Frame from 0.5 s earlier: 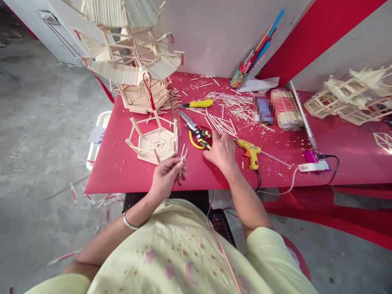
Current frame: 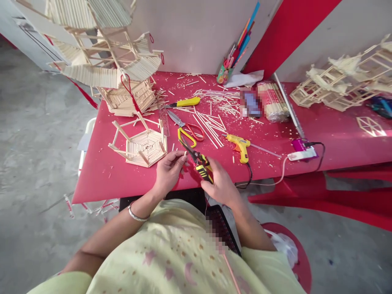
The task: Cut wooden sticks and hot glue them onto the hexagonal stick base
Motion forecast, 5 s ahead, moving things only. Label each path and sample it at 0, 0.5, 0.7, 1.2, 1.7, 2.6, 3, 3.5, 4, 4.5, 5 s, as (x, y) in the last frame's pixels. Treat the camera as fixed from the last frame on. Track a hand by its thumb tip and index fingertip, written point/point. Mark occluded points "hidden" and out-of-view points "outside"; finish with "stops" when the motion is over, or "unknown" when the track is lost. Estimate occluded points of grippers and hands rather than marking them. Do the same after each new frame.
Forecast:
yellow and black cutting pliers: (199, 163) (195, 165) (194, 164) (195, 164) (195, 141) (192, 145) stops
yellow hot glue gun: (240, 146) (240, 146) (240, 146) (240, 146) (240, 146) (240, 146) (240, 146) (240, 142) (213, 146) (192, 147) (190, 146)
short wooden stick: (184, 155) hidden hidden hidden (180, 163) (167, 155) (186, 158) (179, 159) (166, 164) (158, 164) (158, 164)
left hand: (186, 156)/(185, 156) (183, 157)/(184, 159) (182, 158)/(184, 160) (183, 158)/(185, 160) (182, 157)/(181, 158) (160, 161)/(160, 160) (178, 157)/(180, 155) (183, 163)/(184, 158) (168, 166)/(168, 166) (159, 167)/(160, 166) (159, 167)/(160, 166)
right hand: (205, 179)/(202, 159) (202, 182)/(201, 158) (201, 180)/(201, 157) (199, 179)/(197, 159) (196, 153)/(205, 139) (167, 154)/(167, 156) (183, 160)/(181, 157) (240, 151)/(248, 144) (211, 159)/(216, 150) (187, 156)/(196, 147) (190, 155)/(196, 145)

